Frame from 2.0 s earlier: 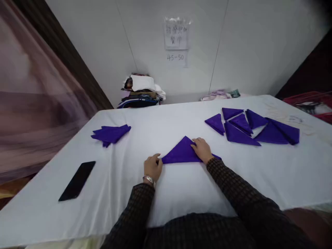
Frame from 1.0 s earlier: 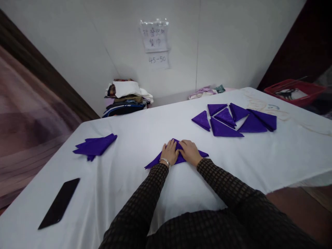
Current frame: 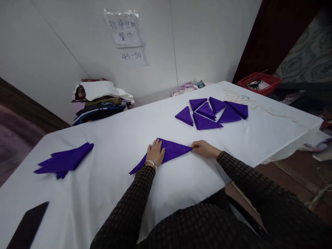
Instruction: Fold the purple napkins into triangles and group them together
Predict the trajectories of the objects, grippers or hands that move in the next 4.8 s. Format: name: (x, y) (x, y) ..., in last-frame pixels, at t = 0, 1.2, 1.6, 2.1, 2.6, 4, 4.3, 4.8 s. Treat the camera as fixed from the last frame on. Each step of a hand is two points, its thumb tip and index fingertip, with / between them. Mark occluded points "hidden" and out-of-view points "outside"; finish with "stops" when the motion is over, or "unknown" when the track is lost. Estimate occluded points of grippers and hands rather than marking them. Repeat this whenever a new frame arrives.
right hand: (194, 149)/(192, 151) (199, 146)/(195, 146) (178, 170)/(178, 153) (188, 166)/(188, 152) (183, 155)/(184, 142) (156, 154)/(157, 144) stops

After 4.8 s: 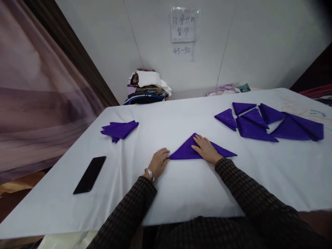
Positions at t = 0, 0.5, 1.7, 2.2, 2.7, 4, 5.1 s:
purple napkin: (197, 149) (196, 150) (196, 148) (196, 148) (198, 148) (207, 160) (210, 158)
left hand: (168, 159)/(170, 159) (167, 159)/(171, 156) (201, 153)/(195, 140) (201, 154)/(194, 141) (203, 154)/(194, 141) (205, 159)/(206, 166) (196, 157)/(196, 157)
right hand: (192, 147)/(192, 138) (191, 149)/(192, 139) (194, 147)/(193, 138) (217, 147)/(216, 137) (207, 160)/(204, 147) (209, 182)/(199, 179) (217, 156)/(214, 154)

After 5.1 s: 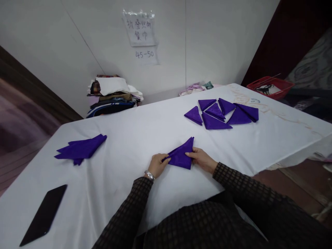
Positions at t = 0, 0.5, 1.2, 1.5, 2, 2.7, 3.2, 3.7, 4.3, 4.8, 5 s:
left hand: (170, 158)/(170, 158) (169, 159)/(171, 158) (170, 158)/(171, 155) (168, 157)/(169, 152) (166, 155)/(167, 150) (165, 156)/(167, 151) (165, 157)/(167, 151) (164, 157)/(165, 152) (162, 156)/(162, 153) (161, 158)/(161, 155) (161, 159)/(160, 154)
right hand: (185, 154)/(184, 152) (187, 142)/(190, 145) (190, 143)/(189, 143) (192, 143)/(192, 140) (192, 139)/(192, 136) (189, 136)/(187, 133) (188, 136)/(187, 129) (190, 137)/(186, 131) (190, 137)/(187, 138) stops

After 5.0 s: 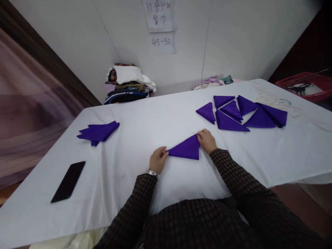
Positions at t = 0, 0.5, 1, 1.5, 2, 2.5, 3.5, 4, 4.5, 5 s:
left hand: (167, 153)/(166, 148) (165, 154)/(168, 148) (160, 156)/(163, 149) (164, 155)/(166, 156) (167, 156)/(168, 155) (165, 156)/(168, 157) (167, 159)/(168, 160) (193, 157)/(193, 146) (199, 167)/(197, 150) (199, 167)/(196, 150)
right hand: (198, 135)/(196, 135) (198, 136)/(196, 135) (199, 136)/(196, 135) (199, 135)/(196, 135) (199, 135)/(196, 135) (199, 136)/(196, 135) (199, 138)/(197, 136) (199, 138)/(197, 133) (187, 148)/(184, 140) (185, 149)/(186, 138)

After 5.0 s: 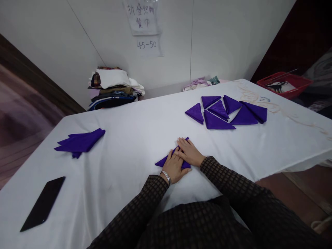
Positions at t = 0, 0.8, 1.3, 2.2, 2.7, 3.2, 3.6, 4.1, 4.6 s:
left hand: (191, 170)/(187, 152) (190, 169)/(186, 152) (188, 168)/(187, 153) (163, 172)/(157, 160) (182, 164)/(176, 149) (172, 167)/(163, 154) (161, 173)/(155, 161) (184, 168)/(176, 152) (184, 168)/(176, 153)

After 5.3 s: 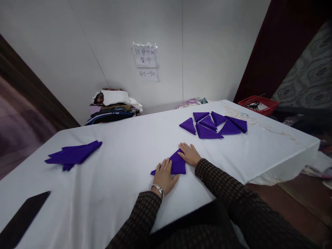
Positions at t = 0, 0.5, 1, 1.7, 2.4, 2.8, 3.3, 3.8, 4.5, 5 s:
purple napkin: (173, 165) (173, 164) (169, 159) (168, 161) (167, 162) (166, 163) stops
left hand: (177, 174)/(172, 161) (169, 173)/(173, 162) (163, 159)/(165, 162) (160, 163)/(158, 156) (152, 172)/(152, 165) (145, 173)/(147, 171) (143, 174)/(147, 171) (142, 175)/(145, 172) (171, 172)/(169, 160) (170, 174)/(171, 161)

